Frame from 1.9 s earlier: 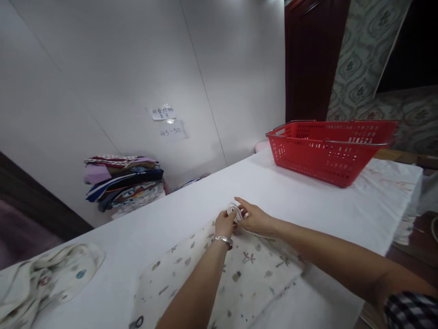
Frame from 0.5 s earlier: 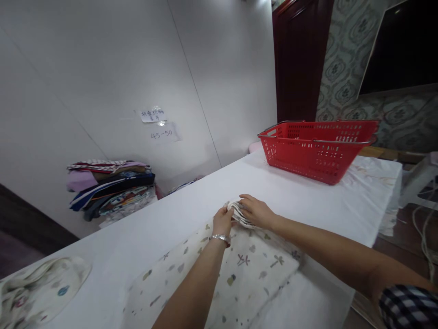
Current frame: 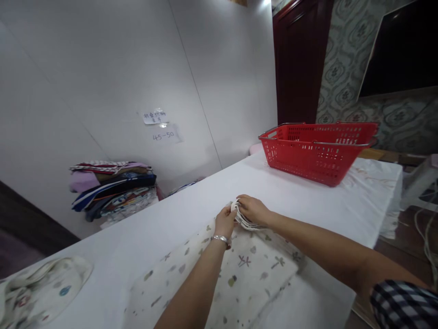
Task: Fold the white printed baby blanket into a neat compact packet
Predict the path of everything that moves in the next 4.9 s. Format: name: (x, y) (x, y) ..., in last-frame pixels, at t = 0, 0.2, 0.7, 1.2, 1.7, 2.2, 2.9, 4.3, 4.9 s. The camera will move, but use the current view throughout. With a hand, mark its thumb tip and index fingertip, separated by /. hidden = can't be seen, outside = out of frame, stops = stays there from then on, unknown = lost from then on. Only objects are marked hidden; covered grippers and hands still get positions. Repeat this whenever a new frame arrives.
white printed baby blanket: (220, 271) (220, 271) (221, 269) (223, 269) (221, 268) (219, 266) (217, 252) (211, 272) (212, 272)
left hand: (237, 210)/(237, 210) (236, 208)/(238, 209) (228, 229)/(217, 218) (228, 229)/(217, 217) unknown
right hand: (240, 207)/(236, 207) (241, 205)/(237, 205) (249, 200)/(245, 202) (249, 199)/(245, 201) (249, 200)/(246, 200) (250, 199)/(247, 198) (257, 203)/(254, 204) (288, 224)/(282, 216) (292, 244)/(288, 237)

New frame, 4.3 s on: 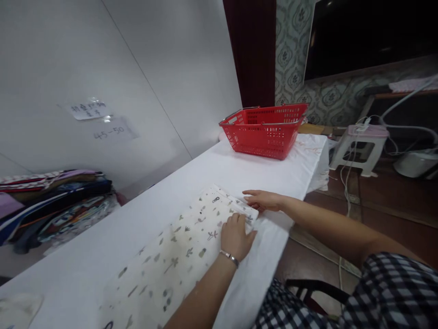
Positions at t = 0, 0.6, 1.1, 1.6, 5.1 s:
left hand: (253, 231)/(247, 219) (228, 216)/(231, 219) (237, 219)/(239, 221) (251, 232)/(249, 229) unknown
right hand: (243, 198)/(241, 193) (249, 213)/(248, 209) (253, 218)/(250, 215) (256, 222)/(251, 221) (218, 198)/(224, 192)

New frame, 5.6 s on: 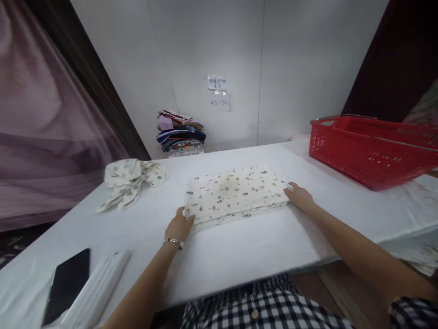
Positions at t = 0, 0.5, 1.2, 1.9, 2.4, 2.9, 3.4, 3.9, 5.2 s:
left hand: (192, 214)/(184, 208) (217, 218)/(218, 217) (207, 227)/(211, 223) (184, 227)/(187, 227) (194, 231)/(190, 233) (188, 228)/(190, 233) (185, 229)/(189, 233) (188, 225)/(189, 234) (187, 193)/(188, 194)
right hand: (287, 189)/(291, 184) (258, 208)/(253, 206) (254, 213)/(249, 210) (188, 226)/(193, 228) (192, 215)/(197, 220) (194, 224)/(197, 228) (194, 236)/(197, 233) (194, 233)/(195, 233) (193, 231)/(196, 236)

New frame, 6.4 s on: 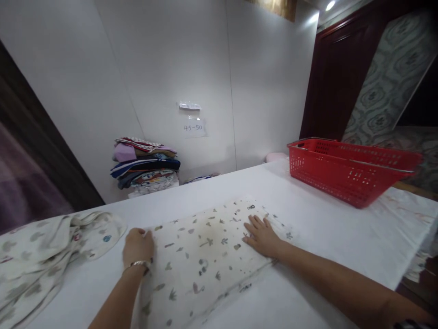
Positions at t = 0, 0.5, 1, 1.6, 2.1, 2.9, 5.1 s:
white printed baby blanket: (212, 254) (200, 259) (200, 265) (202, 255) (196, 257) (197, 258) (199, 256)
left hand: (149, 233)/(145, 235) (135, 253)/(122, 264) (130, 276)/(116, 268) (255, 218)/(249, 222) (249, 222)/(246, 224) (247, 218)/(247, 226) unknown
right hand: (243, 241)/(244, 227) (246, 247)/(244, 229) (268, 232)/(264, 220) (266, 242)/(258, 231) (267, 227)/(261, 226) (259, 221)/(257, 222) (262, 227)/(258, 228)

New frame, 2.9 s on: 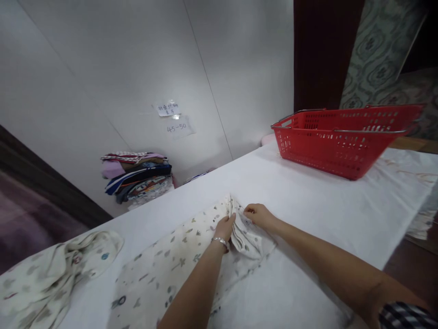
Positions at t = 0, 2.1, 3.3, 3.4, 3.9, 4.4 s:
white printed baby blanket: (185, 264) (186, 263) (205, 257) stops
right hand: (245, 215)/(244, 217) (249, 221)/(246, 222) (234, 199)/(228, 197) stops

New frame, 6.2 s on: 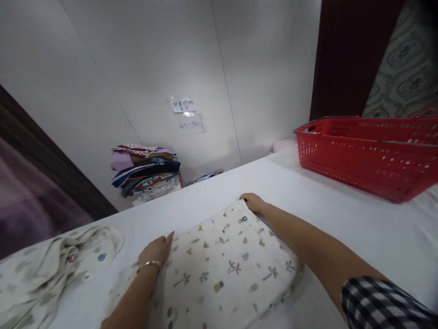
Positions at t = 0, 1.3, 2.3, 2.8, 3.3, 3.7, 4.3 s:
white printed baby blanket: (212, 271) (204, 281) (201, 292) (216, 284) (216, 291) (205, 311) (206, 308)
left hand: (174, 233)/(169, 248) (157, 270)/(156, 254) outside outside outside outside outside
right hand: (245, 204)/(239, 204) (236, 219)/(240, 202) (261, 257)/(260, 231) (272, 234)/(275, 227) (272, 237)/(277, 225) (264, 250)/(261, 237) outside

